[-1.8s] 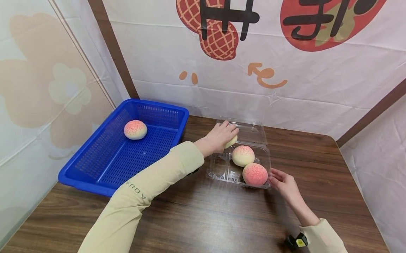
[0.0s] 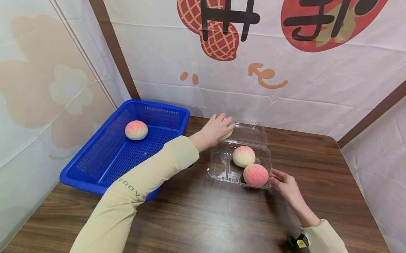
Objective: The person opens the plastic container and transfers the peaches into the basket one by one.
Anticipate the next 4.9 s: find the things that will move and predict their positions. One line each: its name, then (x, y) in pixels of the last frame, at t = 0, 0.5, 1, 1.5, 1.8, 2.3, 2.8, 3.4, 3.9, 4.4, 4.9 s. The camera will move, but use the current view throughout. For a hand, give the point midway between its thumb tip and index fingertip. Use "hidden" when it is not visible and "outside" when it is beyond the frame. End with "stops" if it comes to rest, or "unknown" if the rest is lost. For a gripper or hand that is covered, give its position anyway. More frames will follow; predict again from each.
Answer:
pale yellow peach with pink blush: (223, 131) (221, 128) (218, 127) (214, 126) (214, 127) (212, 127) (210, 126) (206, 126) (202, 123) (197, 123) (194, 122)
left hand: (217, 131) (215, 130) (211, 128) (208, 126) (207, 126) (205, 127) (203, 126) (199, 125) (194, 124) (190, 123) (187, 122)

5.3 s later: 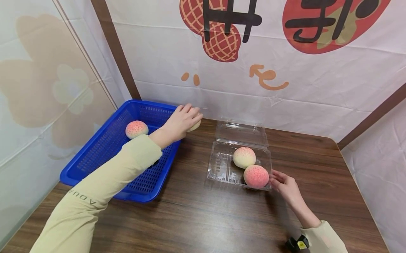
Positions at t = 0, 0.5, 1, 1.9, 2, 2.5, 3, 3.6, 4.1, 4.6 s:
pale yellow peach with pink blush: (192, 122) (186, 119) (183, 118) (176, 117) (175, 117) (170, 118) (169, 119) (168, 122) (166, 124) (164, 127)
left hand: (185, 123) (180, 120) (178, 118) (172, 119) (171, 119) (166, 120) (165, 122) (164, 123) (161, 126) (160, 129)

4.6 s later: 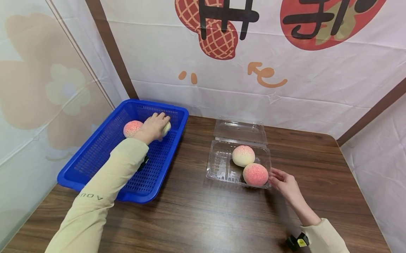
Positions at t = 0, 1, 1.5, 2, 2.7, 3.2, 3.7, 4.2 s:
left hand: (157, 129) (159, 131) (159, 129) (158, 127) (161, 125) (164, 126) (168, 126) (172, 127)

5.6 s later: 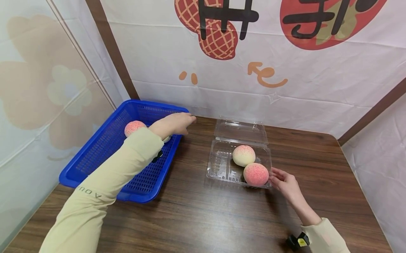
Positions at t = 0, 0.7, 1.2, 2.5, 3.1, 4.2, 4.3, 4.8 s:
left hand: (183, 129) (189, 131) (194, 132) (204, 136) (211, 137) (219, 137) (220, 137) (224, 137)

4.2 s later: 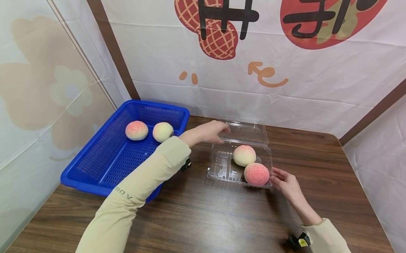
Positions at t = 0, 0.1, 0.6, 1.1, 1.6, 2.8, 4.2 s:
left hand: (219, 137) (220, 137) (224, 137) (228, 139) (230, 141) (235, 147) (239, 155)

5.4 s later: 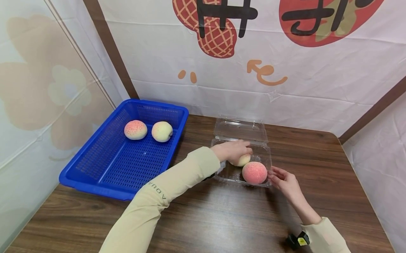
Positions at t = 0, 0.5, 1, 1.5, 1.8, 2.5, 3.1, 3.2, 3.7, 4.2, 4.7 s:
pale yellow peach with pink blush: (240, 156) (237, 159) (234, 161) (235, 161) (235, 161) (235, 157) (235, 154) (235, 154) (235, 151) (235, 148) (235, 144)
left hand: (237, 158) (231, 161) (229, 164) (229, 165) (229, 165) (228, 161) (227, 159) (227, 158) (228, 156) (228, 153) (228, 149)

